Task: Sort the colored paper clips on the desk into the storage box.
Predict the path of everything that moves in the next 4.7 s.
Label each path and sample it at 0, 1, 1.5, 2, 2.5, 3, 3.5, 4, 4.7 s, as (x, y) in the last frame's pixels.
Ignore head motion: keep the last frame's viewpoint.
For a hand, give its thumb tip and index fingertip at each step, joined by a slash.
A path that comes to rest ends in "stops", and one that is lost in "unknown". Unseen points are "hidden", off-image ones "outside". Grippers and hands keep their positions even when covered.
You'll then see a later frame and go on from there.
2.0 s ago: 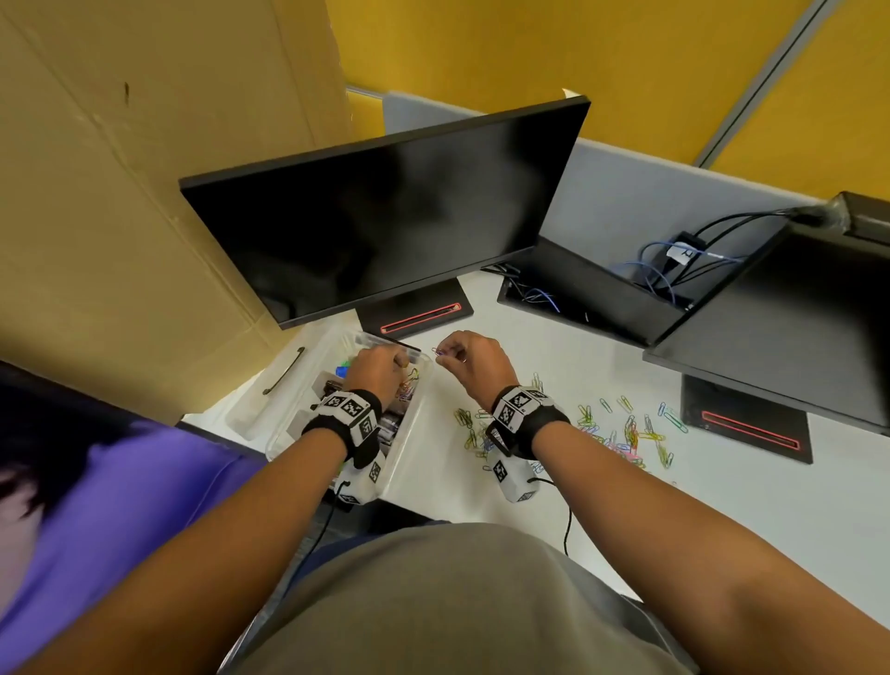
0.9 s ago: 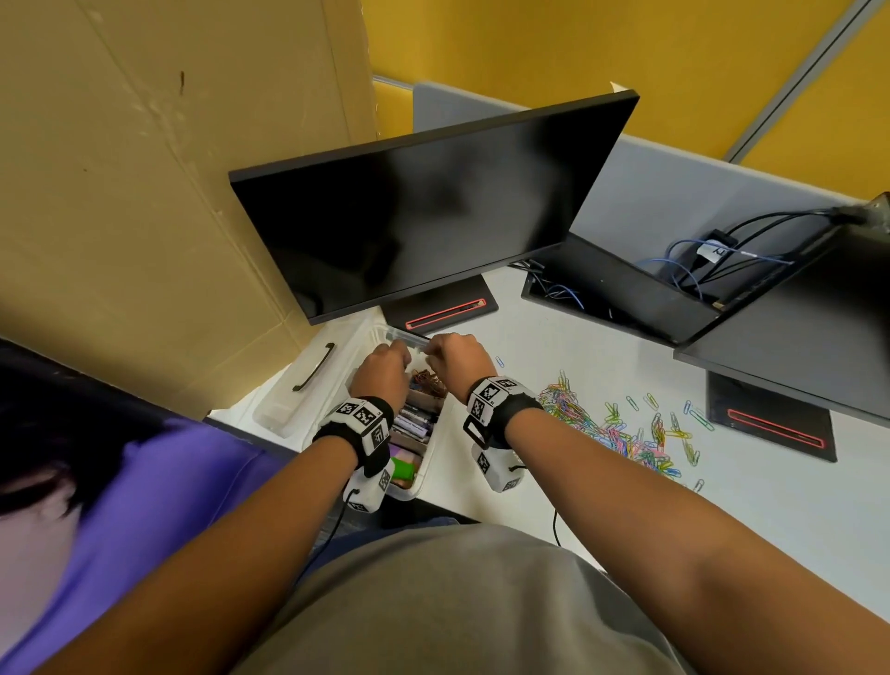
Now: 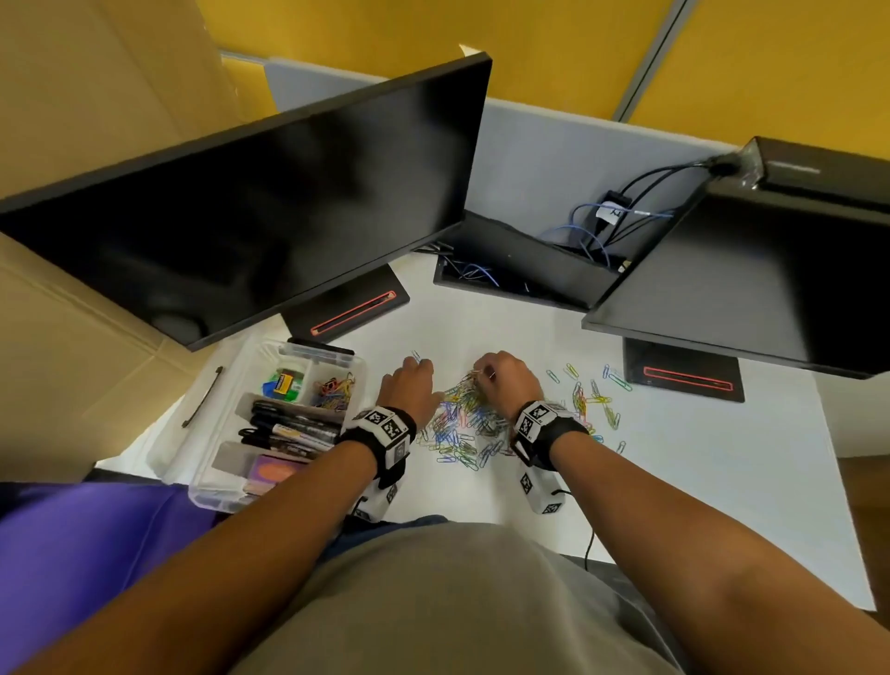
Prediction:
pile of colored paper clips: (464, 420) (512, 390) (514, 389) (514, 398) (483, 437) stops
small bunch of colored paper clips: hidden hidden hidden hidden (451, 373) (408, 343) (323, 356) hidden hidden
small bunch of colored paper clips: hidden hidden hidden hidden (494, 363) (439, 320) (365, 309) (323, 306) (307, 341)
left hand: (441, 388)/(428, 369) (466, 402)/(457, 389) (459, 393)/(456, 393) (449, 385)/(451, 385) (450, 372)/(449, 372) (400, 344)/(399, 345) (320, 359)/(318, 358) (321, 381)/(318, 386) (304, 386)/(292, 379)
right hand: (482, 374)/(475, 370) (496, 387)/(495, 381) (500, 385)/(501, 385) (504, 385)/(504, 385) (498, 366)/(496, 369) (444, 322)/(444, 322) (370, 312)/(371, 314) (333, 311)/(333, 307) (306, 346)/(313, 348)

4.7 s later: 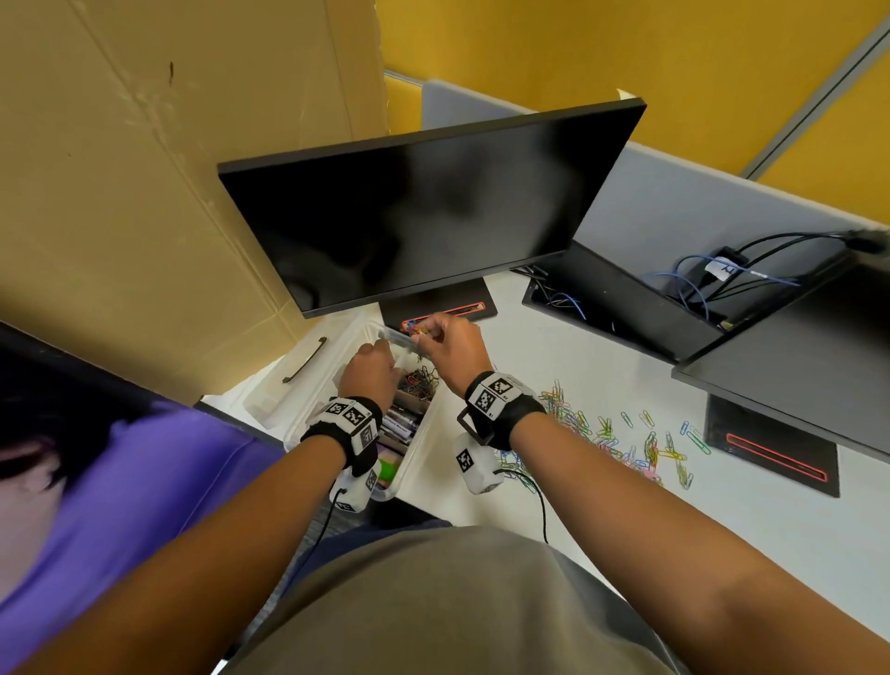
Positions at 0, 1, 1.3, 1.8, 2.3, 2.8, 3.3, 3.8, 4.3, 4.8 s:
pile of colored paper clips: (573, 423) (573, 423) (573, 423) (573, 423) (673, 417) (693, 422) (679, 425) (669, 423) (662, 424) (663, 426)
left hand: (396, 370)/(387, 361) (433, 353)/(428, 349) (497, 358)/(496, 356) (510, 388)/(501, 370) (552, 412)/(543, 378) (570, 421)/(566, 393) (573, 424)/(576, 396) (572, 438)/(575, 398) (566, 424)/(569, 412) (558, 415)/(566, 419)
right hand: (413, 333)/(417, 336) (470, 350)/(459, 354) (521, 378)/(513, 378) (613, 425)/(620, 410) (640, 433)/(667, 419) (657, 426)/(682, 409) (621, 442)/(626, 427) (606, 447)/(616, 428) (613, 446)/(612, 438) (615, 439)/(612, 438)

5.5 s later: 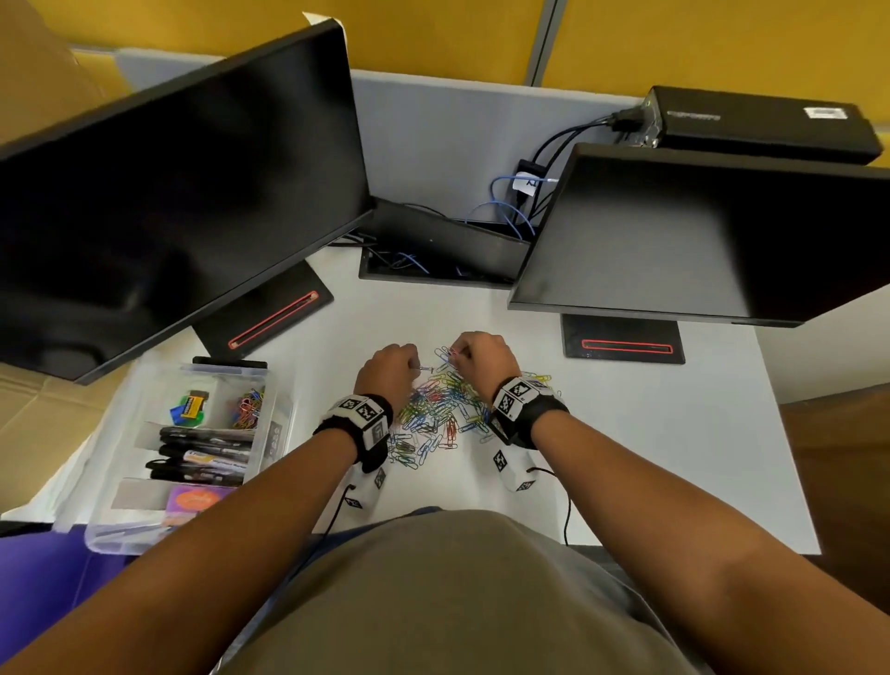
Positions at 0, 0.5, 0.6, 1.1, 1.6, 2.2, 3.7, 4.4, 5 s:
small bunch of colored paper clips: (423, 369) (337, 353) (311, 352) hidden hidden hidden hidden hidden hidden
small bunch of colored paper clips: (446, 355) (353, 328) (323, 330) (224, 355) (225, 375) hidden hidden hidden hidden
left hand: (410, 368)/(413, 373) (327, 351)/(328, 357) (301, 352)/(302, 359) (216, 394)/(220, 403) (213, 396)/(224, 396) (198, 395)/(215, 390) (379, 379)/(372, 366) (423, 406)/(401, 372) (409, 385)/(412, 384)
right hand: (453, 356)/(454, 359) (358, 326)/(360, 327) (330, 328)/(332, 330) (232, 355)/(238, 357) (230, 377)/(238, 380) (246, 388)/(247, 386) (441, 372)/(445, 364) (449, 397)/(462, 372) (457, 384)/(458, 386)

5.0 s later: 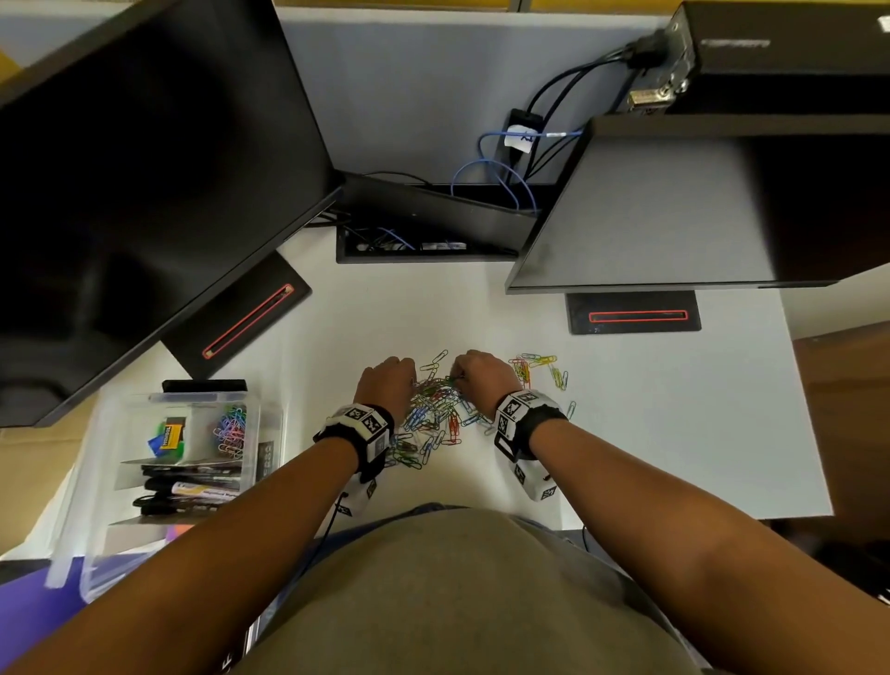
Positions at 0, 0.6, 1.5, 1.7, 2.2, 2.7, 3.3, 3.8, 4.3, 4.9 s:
pile of colored paper clips: (434, 413) outside stops
small bunch of colored paper clips: hidden hidden (261, 373) (215, 400) hidden hidden hidden hidden hidden hidden
small bunch of colored paper clips: hidden (444, 364) (290, 370) (251, 387) (212, 410) (196, 416) hidden hidden hidden hidden
left hand: (404, 381)/(407, 379) (398, 372)/(399, 374) (254, 373)/(259, 376) (210, 399)/(213, 406) (194, 421)/(205, 430) (187, 435)/(178, 424) (188, 436)/(181, 422) (200, 427)/(197, 415) (302, 390)/(306, 377) (371, 422)/(353, 394)
right hand: (455, 377)/(457, 377) (450, 369)/(448, 367) (302, 366)/(302, 364) (264, 383)/(264, 381) (218, 407)/(219, 402) (198, 417)/(200, 417) (211, 430)/(220, 426) (218, 406)/(230, 416) (355, 374)/(356, 378) (439, 389)/(443, 371)

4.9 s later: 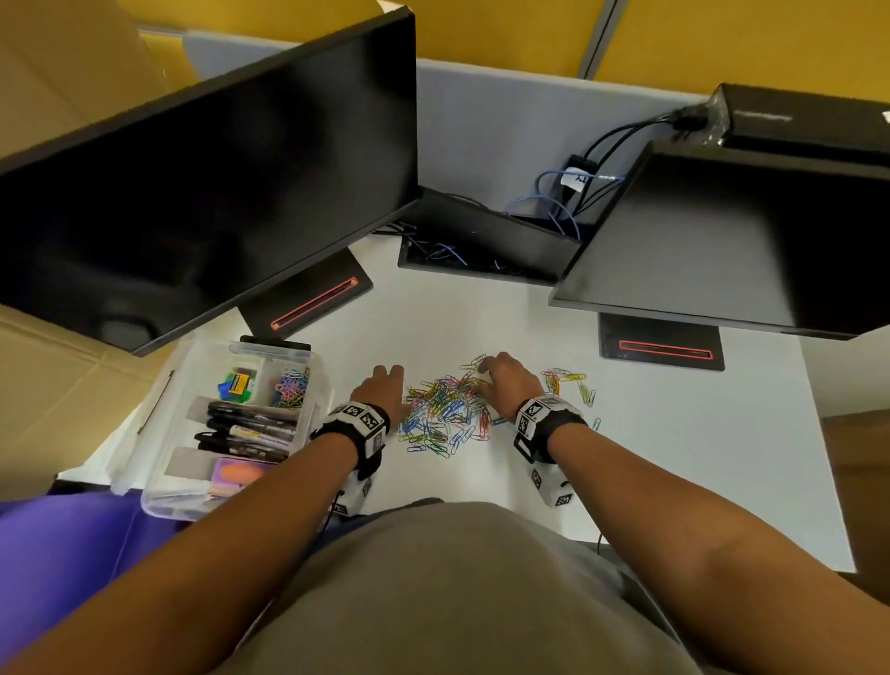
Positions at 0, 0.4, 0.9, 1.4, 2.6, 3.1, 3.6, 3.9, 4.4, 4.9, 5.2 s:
pile of colored paper clips: (445, 412) (460, 405) (466, 406) (466, 401) (367, 476) stops
small bunch of colored paper clips: hidden hidden hidden (446, 377) (296, 345) (275, 381) hidden hidden hidden hidden hidden
small bunch of colored paper clips: hidden hidden hidden (477, 389) (330, 349) (293, 358) (289, 368) hidden hidden hidden hidden
left hand: (410, 406)/(397, 379) (439, 414)/(424, 379) (445, 395)/(443, 382) (438, 379)/(439, 377) (292, 348)/(292, 347) (276, 382)/(272, 376) (246, 389)/(249, 378) (242, 391)/(249, 380) (252, 385)/(251, 374) (332, 359)/(334, 350) (380, 380)/(380, 371)
right hand: (477, 384)/(481, 370) (484, 410)/(492, 377) (481, 394)/(481, 386) (481, 389)/(481, 386) (342, 355)/(340, 349) (300, 365)/(300, 360) (287, 374)/(290, 373) (286, 387)/(286, 383) (288, 383)/(279, 370) (387, 344)/(377, 337) (432, 363)/(424, 350)

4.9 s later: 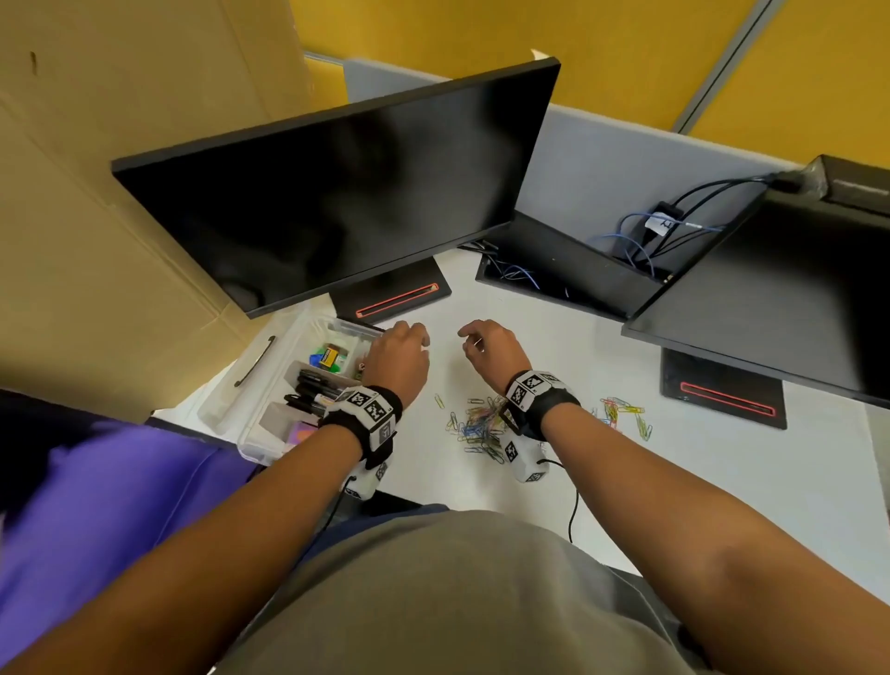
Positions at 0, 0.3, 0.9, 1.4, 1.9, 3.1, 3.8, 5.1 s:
pile of colored paper clips: (481, 427) (481, 427) (481, 427) (556, 391) (548, 401) (512, 426) stops
small bunch of colored paper clips: hidden hidden hidden hidden hidden (487, 360) (380, 338) hidden
small bunch of colored paper clips: hidden hidden hidden hidden hidden (516, 363) (408, 335) (359, 356)
left hand: (421, 346)/(423, 340) (457, 375)/(456, 367) (468, 420)/(445, 397) (496, 422)/(484, 399) (488, 403)/(480, 404) (486, 366)/(481, 367) (377, 340)/(372, 344) (342, 355)/(340, 353)
right hand: (469, 343)/(460, 336) (503, 369)/(496, 357) (531, 400)/(528, 390) (525, 416)/(520, 401) (527, 407)/(524, 402) (518, 366)/(519, 369) (407, 335)/(411, 338) (364, 364)/(362, 358)

